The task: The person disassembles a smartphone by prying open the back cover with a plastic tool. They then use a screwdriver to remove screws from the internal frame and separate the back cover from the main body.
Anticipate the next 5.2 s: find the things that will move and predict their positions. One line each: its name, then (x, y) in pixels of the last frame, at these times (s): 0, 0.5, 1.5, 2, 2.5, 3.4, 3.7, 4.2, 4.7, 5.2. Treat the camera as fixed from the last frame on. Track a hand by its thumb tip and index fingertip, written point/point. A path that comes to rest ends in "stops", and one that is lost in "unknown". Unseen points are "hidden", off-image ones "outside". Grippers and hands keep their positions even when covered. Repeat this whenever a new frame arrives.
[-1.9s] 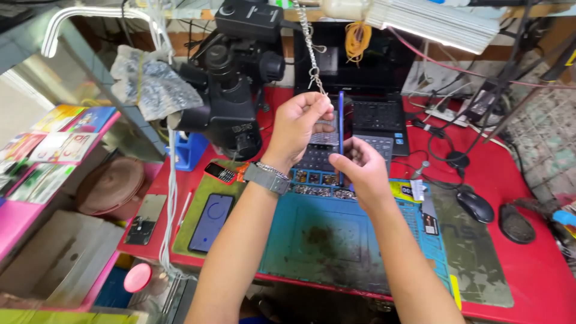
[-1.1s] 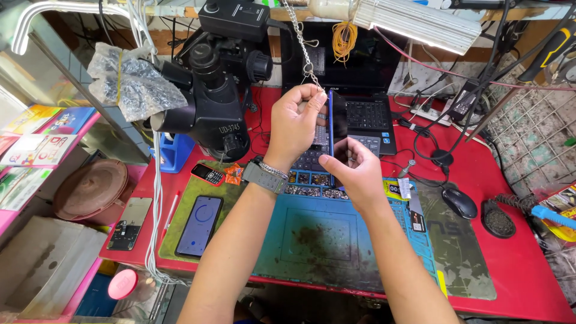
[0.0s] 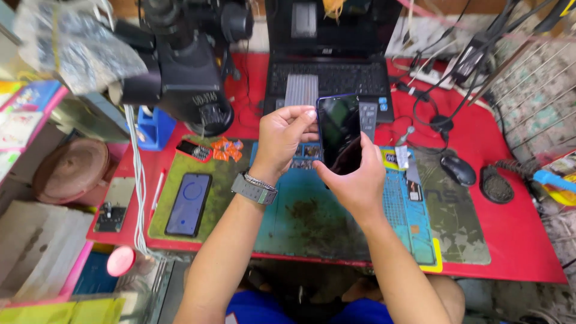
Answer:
blue smartphone: (339, 133) (336, 196) (335, 195) (329, 197) (308, 189) (304, 192) (302, 190) (301, 191) (306, 191) (306, 189)
SIM card tray: (315, 117) (317, 186) (269, 187) stops
left hand: (314, 112)/(313, 109) (312, 183)/(314, 184) (268, 183)/(263, 179) (306, 208)/(308, 187) (310, 186)/(309, 175) (307, 188)/(310, 172) (285, 184)/(325, 188) (301, 184)/(304, 172) (311, 186)/(302, 173) (310, 185)/(303, 173)
right hand: (317, 164)/(359, 132) (322, 218)/(352, 192) (323, 218)/(349, 191) (339, 212)/(358, 179) (313, 200)/(313, 196) (305, 229)/(308, 224) (305, 226)/(307, 219) (340, 192)/(335, 189) (353, 152)/(358, 144) (342, 158)/(349, 150)

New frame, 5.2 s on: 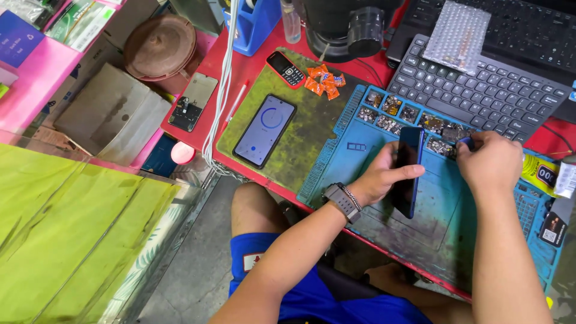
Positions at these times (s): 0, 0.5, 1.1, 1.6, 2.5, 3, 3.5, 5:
blue plastic pry pick: (464, 143) (483, 172) (477, 185) (472, 191) (463, 212) (437, 214) stops
right hand: (462, 145)/(476, 138) (486, 174)/(487, 165) (474, 194)/(480, 182) (465, 199)/(474, 186) (445, 208)/(447, 203) (429, 217)/(429, 212) (437, 215)/(433, 214) (432, 211)/(431, 212)

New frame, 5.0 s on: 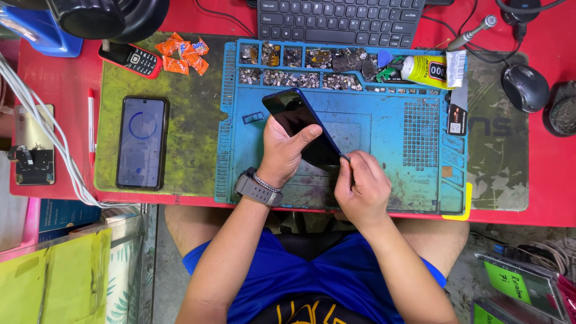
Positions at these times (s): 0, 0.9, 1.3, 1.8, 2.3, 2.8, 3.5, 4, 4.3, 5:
blue plastic pry pick: (345, 158) (336, 140) (346, 155) (345, 157) (335, 147) (359, 140) hidden hidden hidden hidden
left hand: (320, 123)/(307, 109) (314, 120)/(306, 108) (318, 125)/(313, 126) (322, 130)/(316, 131) (325, 131)/(317, 130) (311, 124)/(294, 102) (316, 126)/(296, 98) (322, 130)/(304, 100) (323, 130)/(306, 100) (323, 139)/(306, 108)
right hand: (344, 157)/(344, 159) (336, 142)/(337, 142) (349, 158)/(348, 160) (347, 160)/(347, 162) (332, 147)/(334, 144) (359, 142)/(359, 131) (343, 158)/(342, 153) (345, 161)/(342, 161) (346, 162)/(344, 162) (337, 150)/(341, 151)

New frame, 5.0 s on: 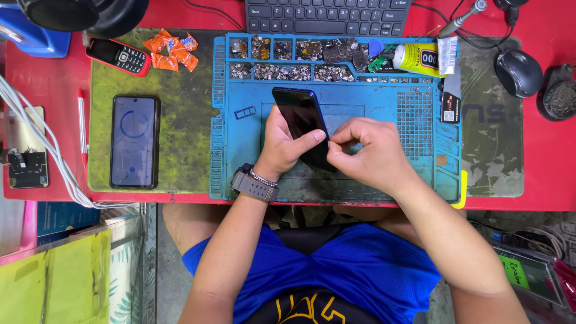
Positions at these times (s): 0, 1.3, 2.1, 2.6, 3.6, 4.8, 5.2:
blue smartphone: (302, 124) (298, 123) (299, 132) (299, 135) (304, 136) (328, 133) (352, 143)
blue plastic pry pick: hidden (342, 141) (365, 136) (348, 140) (341, 140) (357, 134) (374, 152)
left hand: (315, 132)/(297, 101) (309, 121)/(300, 108) (266, 109)/(266, 108) (272, 118)/(272, 115) (289, 121)/(284, 123) (339, 132)/(330, 130) (367, 147)/(363, 133)
right hand: (330, 142)/(333, 143) (341, 143)/(340, 140) (367, 140)/(365, 128) (348, 144)/(354, 129) (339, 138)/(335, 136) (355, 128)/(354, 127) (375, 140)/(369, 138)

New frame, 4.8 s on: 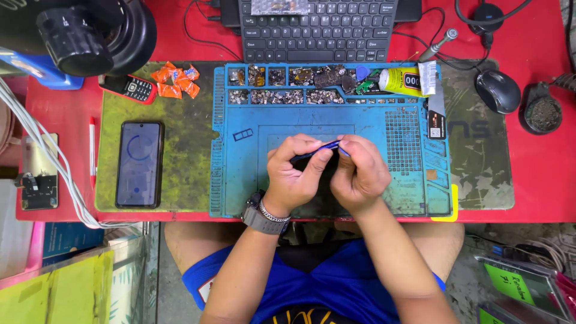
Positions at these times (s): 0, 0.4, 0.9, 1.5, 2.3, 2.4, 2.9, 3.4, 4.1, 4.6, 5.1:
blue smartphone: (317, 151) (339, 160) (368, 158) (360, 151) (330, 166) (317, 169) (307, 168) (310, 168) (332, 169) (319, 171) (329, 174)
blue plastic pry pick: (344, 151) (359, 167) (377, 162) (379, 156) (375, 168) (363, 170) (335, 170) (332, 169) (353, 166) (342, 166) (345, 173)
left hand: (327, 150)/(318, 148) (354, 163)/(349, 151) (368, 166)/(379, 149) (356, 158)/(366, 149) (303, 166)/(306, 155) (302, 170)/(304, 158) (310, 173)/(312, 161) (319, 173)/(323, 161) (338, 176)/(335, 162) (325, 179)/(324, 166) (324, 186)/(327, 170)
right hand: (342, 146)/(341, 145) (359, 157)/(354, 155) (381, 154)/(376, 152) (378, 149)/(376, 148) (375, 163)/(370, 162) (362, 166)/(357, 165) (332, 166)/(330, 163) (329, 164)/(327, 158) (349, 161)/(345, 162) (337, 162)/(338, 157) (346, 166)/(342, 164)

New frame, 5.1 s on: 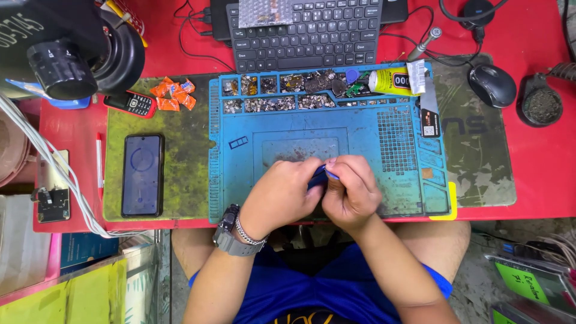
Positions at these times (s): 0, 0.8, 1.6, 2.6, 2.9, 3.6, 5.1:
blue smartphone: (319, 176) (317, 163) (319, 166) (297, 148) (302, 146) (289, 151) (276, 165)
phone back cover: hidden hidden hidden (300, 148) (306, 146) (322, 147) (333, 143)
blue plastic pry pick: (331, 175) (351, 167) (327, 161) (379, 154) (372, 159) stops
left hand: (317, 188)/(319, 173) (330, 164)/(323, 146) (331, 165)/(335, 150) (309, 173)/(301, 140) (314, 174)/(305, 141) (278, 156)/(293, 147) (307, 201)/(311, 195)
right hand: (332, 168)/(329, 166) (349, 161)/(347, 159) (338, 161)/(325, 154) (370, 156)/(376, 144) (312, 190)/(317, 163) (349, 176)/(341, 165) (320, 163)/(325, 161)

